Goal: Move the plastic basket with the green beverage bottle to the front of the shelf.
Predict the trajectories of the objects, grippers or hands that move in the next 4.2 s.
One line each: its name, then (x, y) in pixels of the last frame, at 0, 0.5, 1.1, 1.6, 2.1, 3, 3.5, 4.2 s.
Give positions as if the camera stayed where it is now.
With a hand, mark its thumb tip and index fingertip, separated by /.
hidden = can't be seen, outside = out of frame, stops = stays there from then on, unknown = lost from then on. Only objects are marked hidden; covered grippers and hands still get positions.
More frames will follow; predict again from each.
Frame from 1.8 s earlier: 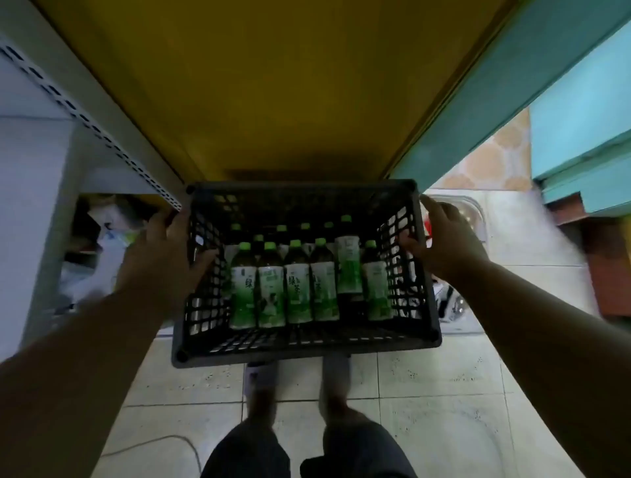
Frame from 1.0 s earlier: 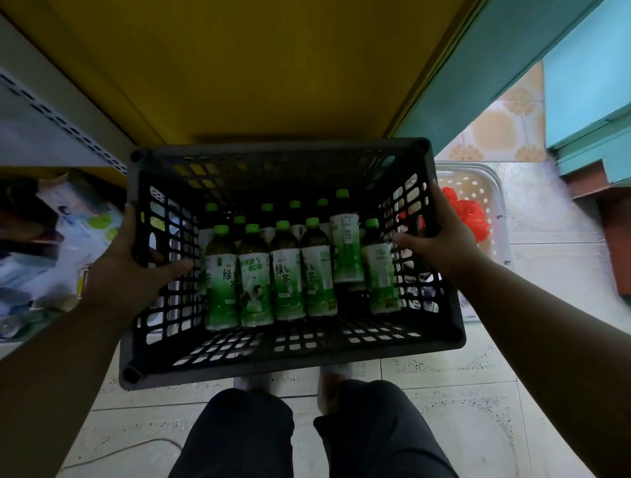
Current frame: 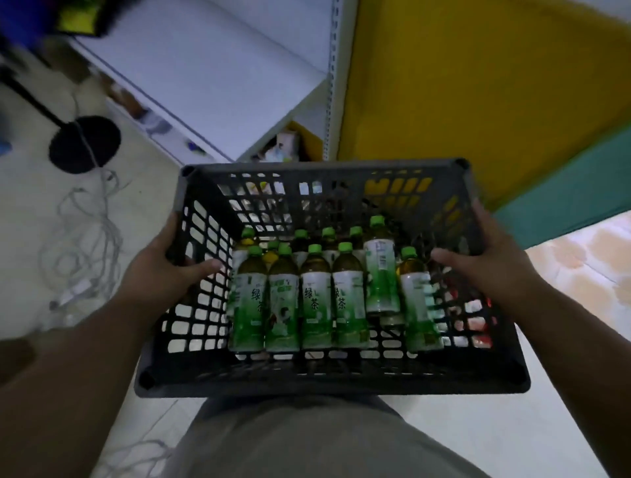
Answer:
black plastic basket: (330, 279) (29, 336) outside outside outside outside outside outside
green tea bottle: (249, 301) outside outside outside outside outside outside outside
green tea bottle: (283, 301) (7, 390) outside outside outside outside outside outside
green tea bottle: (317, 299) (34, 363) outside outside outside outside outside outside
green tea bottle: (350, 297) (98, 329) outside outside outside outside outside outside
green tea bottle: (381, 267) (64, 290) outside outside outside outside outside outside
left hand: (220, 261)/(177, 207) outside outside outside outside outside outside outside
right hand: (429, 251)/(467, 193) (108, 241)/(129, 159) outside outside outside outside outside outside

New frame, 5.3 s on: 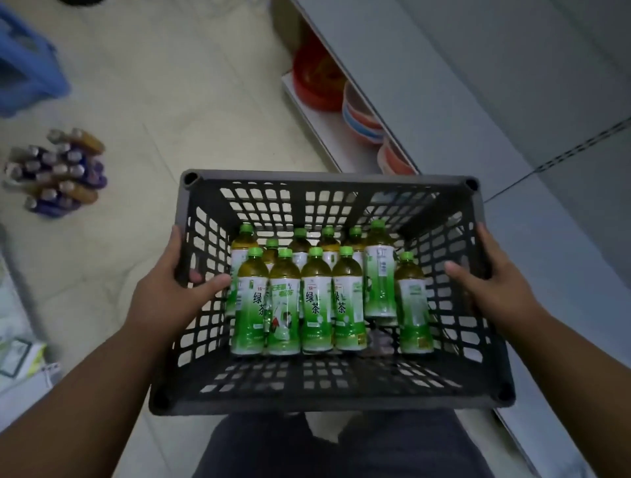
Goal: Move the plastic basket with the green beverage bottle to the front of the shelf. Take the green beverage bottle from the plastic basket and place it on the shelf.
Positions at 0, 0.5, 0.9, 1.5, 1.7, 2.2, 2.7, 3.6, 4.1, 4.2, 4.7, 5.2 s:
black plastic basket: (331, 291) (318, 324) (315, 321) (314, 314) stops
green tea bottle: (250, 303) (278, 360) (287, 351) (276, 349) (276, 349) (275, 350) (277, 348) (534, 470) outside (625, 319) (591, 271) (591, 213)
green tea bottle: (284, 303) (298, 348) (301, 340) (297, 344) stops
green tea bottle: (317, 301) (317, 330) (314, 324) stops
green tea bottle: (348, 300) (336, 317) (328, 311) stops
green tea bottle: (380, 271) (346, 287) (334, 284) stops
left hand: (226, 274)/(171, 220) (254, 346)/(211, 331) (268, 342)/(228, 337) (268, 347)/(229, 340) (270, 346)/(230, 340) (272, 347)/(232, 338) (278, 351)/(231, 340) (483, 401)/(460, 349) (562, 331)/(557, 271) (558, 307)/(555, 252) (531, 271)/(519, 216) (530, 269)/(520, 215)
right hand: (443, 263)/(479, 213) (369, 273)/(373, 240) (353, 276)/(354, 251) (313, 311)/(312, 286) (274, 334)/(274, 309) (261, 348)/(265, 318) (269, 338)/(269, 320) (490, 418)/(519, 388) (607, 299)/outside (601, 273)/outside (557, 248)/(602, 234) (569, 197)/(608, 189)

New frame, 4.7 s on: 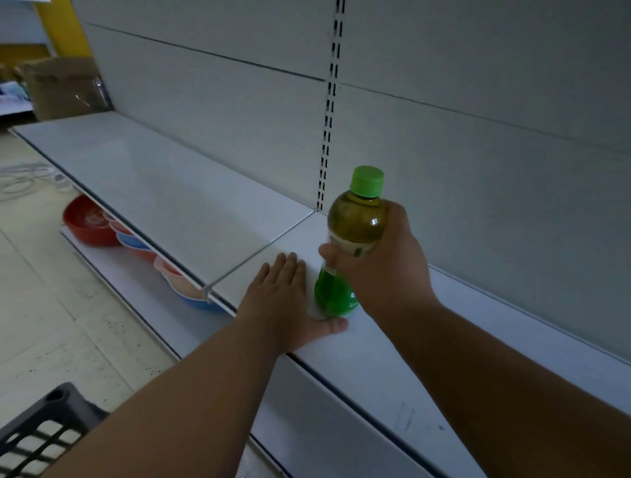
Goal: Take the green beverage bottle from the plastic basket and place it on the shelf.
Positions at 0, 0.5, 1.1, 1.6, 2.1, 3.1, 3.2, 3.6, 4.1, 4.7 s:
green tea bottle: (350, 244) (337, 193) (342, 181) (350, 196) stops
left hand: (347, 320)/(300, 253) (344, 318)/(299, 251) (346, 317)/(301, 253) (143, 459)/(117, 354) unknown
right hand: (319, 250)/(359, 207) (317, 194)/(356, 176) (324, 187)/(371, 175) (153, 444)/(179, 330) unknown

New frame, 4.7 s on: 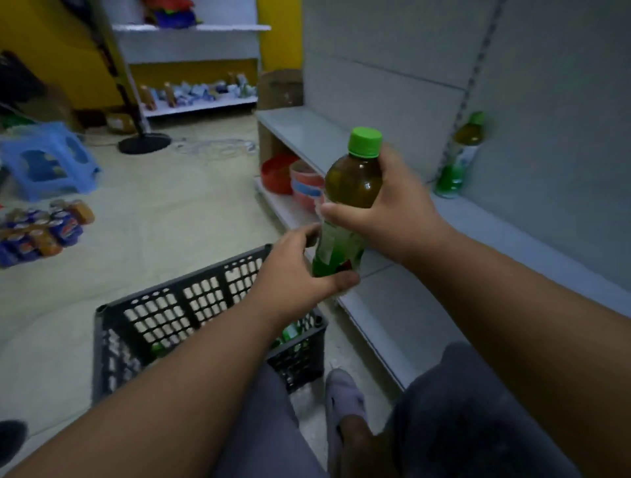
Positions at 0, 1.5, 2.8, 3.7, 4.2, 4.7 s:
green tea bottle: (347, 207) (480, 170) (475, 164) stops
green tea bottle: hidden hidden hidden (207, 358) (206, 356) (192, 303)
left hand: (365, 278)/(326, 228) (457, 257)/(436, 215) (261, 297)/(240, 263) (198, 350)/(142, 341) (195, 349)/(145, 340) (201, 349)/(158, 333)
right hand: (319, 205)/(348, 163) (461, 182)/(492, 175) (267, 267)/(271, 238) (197, 352)/(212, 331) (193, 361)/(207, 332) (180, 301)/(194, 283)

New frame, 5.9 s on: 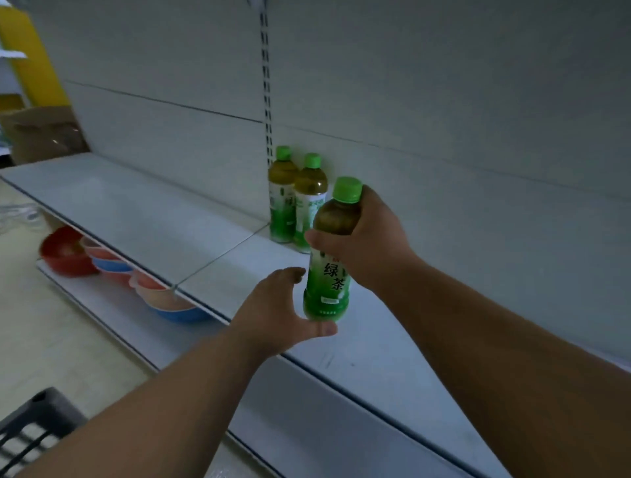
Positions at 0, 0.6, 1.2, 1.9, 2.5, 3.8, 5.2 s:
green tea bottle: (332, 251) (328, 255) (336, 210) stops
green tea bottle: outside outside outside outside outside outside (270, 446)
left hand: (340, 329)/(305, 268) (332, 325)/(297, 271) (332, 329)/(296, 269) (275, 350)/(254, 294) outside outside (322, 449)/(277, 348)
right hand: (306, 233)/(331, 201) (310, 284)/(336, 267) (317, 234)/(344, 224) (284, 313)/(300, 270) outside outside (204, 305)/(264, 222)

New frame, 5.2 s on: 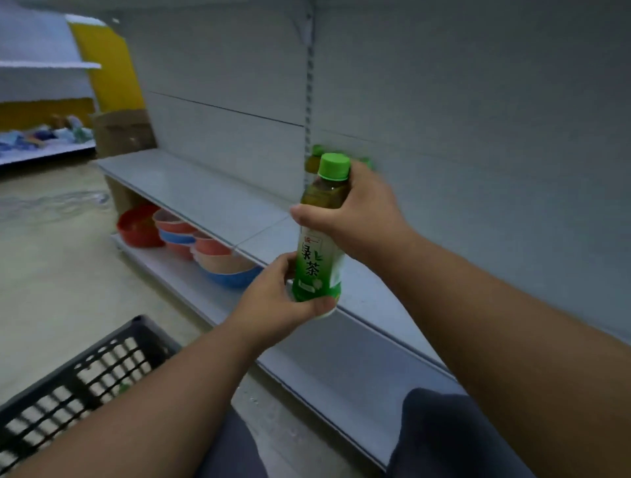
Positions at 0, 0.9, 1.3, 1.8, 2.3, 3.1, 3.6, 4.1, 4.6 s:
green tea bottle: (321, 235) (374, 228) (372, 205) (372, 200) (372, 200) hidden hidden hidden hidden
green tea bottle: (153, 422) (153, 422) (153, 422) (153, 422) (153, 422) (153, 422) (152, 422) (153, 431) (120, 385)
left hand: (336, 304)/(311, 261) (377, 295)/(352, 252) (376, 296)/(347, 251) (376, 294)/(348, 251) (280, 307)/(268, 265) (85, 456)/(41, 453) (102, 456)/(28, 477) (100, 458)/(35, 477) (100, 456)/(45, 465)
right hand: (288, 209)/(313, 179) (359, 252)/(379, 242) (358, 223)/(382, 212) (364, 232)/(391, 218) (289, 292)/(292, 250) (77, 433)/(81, 399) (107, 429)/(136, 394) (113, 441)/(134, 399) (46, 386)/(72, 370)

